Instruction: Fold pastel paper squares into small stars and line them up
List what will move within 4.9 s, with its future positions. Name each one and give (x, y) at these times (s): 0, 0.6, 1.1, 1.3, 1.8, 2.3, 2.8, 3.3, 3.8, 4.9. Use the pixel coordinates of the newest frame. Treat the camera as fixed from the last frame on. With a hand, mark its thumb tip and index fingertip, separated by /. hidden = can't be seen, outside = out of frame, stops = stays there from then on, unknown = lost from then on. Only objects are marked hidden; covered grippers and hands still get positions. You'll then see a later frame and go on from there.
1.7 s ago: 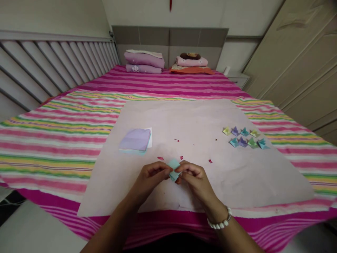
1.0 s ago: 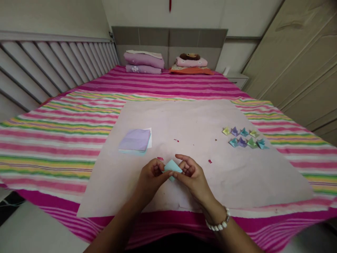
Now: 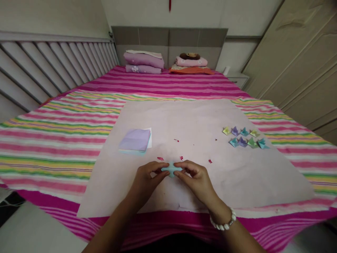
left hand: (169, 172)/(170, 166) (169, 173)/(169, 166) (171, 171)/(172, 168) (172, 172)/(174, 171) (170, 170)/(164, 175) (171, 169)/(169, 159) (168, 169)/(172, 165) (170, 170)/(169, 168) (172, 168)/(170, 162) (174, 173)/(175, 163)
right hand: (175, 172)/(174, 165) (176, 170)/(174, 167) (175, 169)/(173, 171) (174, 170)/(174, 173) (177, 170)/(178, 172) (177, 166)/(177, 166) (174, 169)/(175, 173) (173, 173)/(173, 169) (175, 170)/(169, 163) (177, 164)/(175, 163)

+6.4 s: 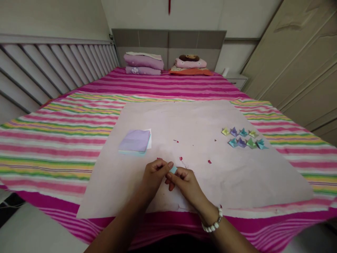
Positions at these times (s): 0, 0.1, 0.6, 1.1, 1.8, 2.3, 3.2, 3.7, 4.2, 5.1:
left hand: (174, 163)/(168, 174) (173, 162)/(168, 175) (171, 167)/(168, 161) (171, 167)/(169, 165) (172, 170)/(171, 170) (173, 168)/(169, 169) (172, 169)/(171, 173) (172, 167)/(170, 171) (173, 171)/(172, 167) (170, 169)/(171, 170)
right hand: (167, 173)/(169, 182) (167, 173)/(168, 183) (171, 168)/(172, 178) (175, 170)/(176, 163) (175, 170)/(174, 169) (175, 171)/(173, 173) (172, 170)/(174, 170) (174, 168)/(174, 167) (174, 169)/(177, 169) (174, 170)/(173, 166)

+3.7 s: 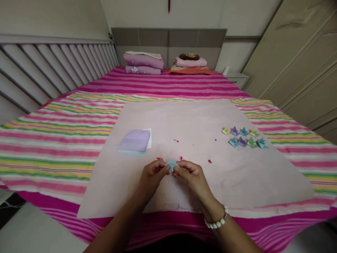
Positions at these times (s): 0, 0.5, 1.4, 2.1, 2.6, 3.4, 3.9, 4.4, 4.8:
light blue origami piece: (172, 167) (171, 166) (171, 169) (174, 170) (172, 172) (173, 166) (173, 165) (172, 159) (172, 161)
left hand: (171, 167)/(170, 171) (172, 171)/(172, 167) (170, 169)/(171, 170) (172, 170)/(170, 173) (171, 166)/(169, 174) (170, 169)/(174, 166) (171, 163)/(174, 162) (167, 157)/(169, 157) (165, 162)/(169, 160)
right hand: (174, 168)/(173, 167) (174, 169)/(177, 169) (174, 170)/(173, 166) (174, 171)/(176, 170) (174, 168)/(175, 169) (176, 163)/(174, 165) (174, 162)/(173, 163) (176, 158)/(175, 159) (176, 161)/(175, 162)

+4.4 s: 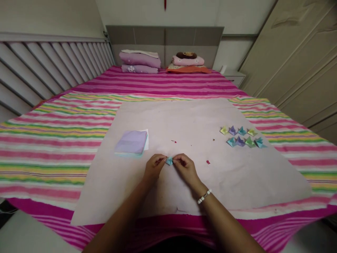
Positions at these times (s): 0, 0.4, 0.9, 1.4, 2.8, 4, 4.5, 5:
left hand: (165, 159)/(167, 159) (163, 163)/(167, 162) (163, 166)/(168, 163) (162, 166)/(167, 165) (165, 162)/(169, 162) (165, 164)/(169, 164) (166, 163)/(171, 162) (170, 160)/(172, 153)

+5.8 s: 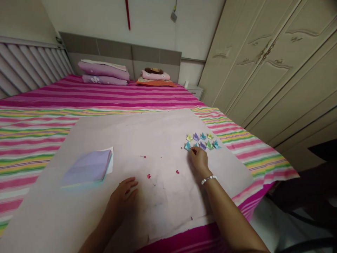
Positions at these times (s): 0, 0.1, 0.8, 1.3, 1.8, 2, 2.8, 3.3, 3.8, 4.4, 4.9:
lavender paper sheet: (88, 167) (88, 167) (88, 167) (88, 167) (88, 167) (88, 167) (90, 168) (89, 168) (85, 168) (64, 185) (97, 209)
left hand: (135, 188)/(137, 184) (135, 189)/(137, 185) (128, 193)/(130, 187) (94, 189)/(98, 183) (103, 176)/(97, 166) (98, 176)/(96, 167) (94, 174)/(97, 175) (95, 174)/(98, 173) (100, 178)/(98, 168) (54, 179)/(60, 179) (102, 189)/(109, 187)
right hand: (192, 151)/(189, 150) (192, 151)/(189, 149) (176, 167)/(174, 164) (146, 185)/(143, 185) (138, 178)/(139, 171) (138, 179)/(139, 171) (135, 178)/(136, 170) (103, 188)/(101, 179) (100, 192)/(104, 174) (101, 187)/(104, 171) (128, 187)/(120, 188)

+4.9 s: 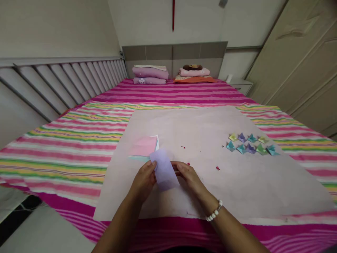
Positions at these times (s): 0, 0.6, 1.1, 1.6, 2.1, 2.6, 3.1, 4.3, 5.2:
lavender paper sheet: (164, 169) (176, 173) (177, 173) (170, 162) (174, 169) (172, 164) (173, 163) (183, 178) (186, 182)
left hand: (158, 160)/(162, 161) (174, 175)/(172, 166) (168, 165)/(168, 160) (172, 164)/(174, 170) (174, 169)/(175, 174) (174, 169)/(177, 168) (178, 172)/(179, 169) (180, 177)/(181, 176) (179, 178)/(182, 176)
right hand: (177, 164)/(169, 165) (181, 170)/(181, 171) (189, 167)/(191, 169) (188, 169)/(183, 164) (187, 181)/(178, 173) (185, 179)/(181, 177) (183, 172)/(185, 171) (183, 170)/(181, 164) (186, 168)/(186, 161)

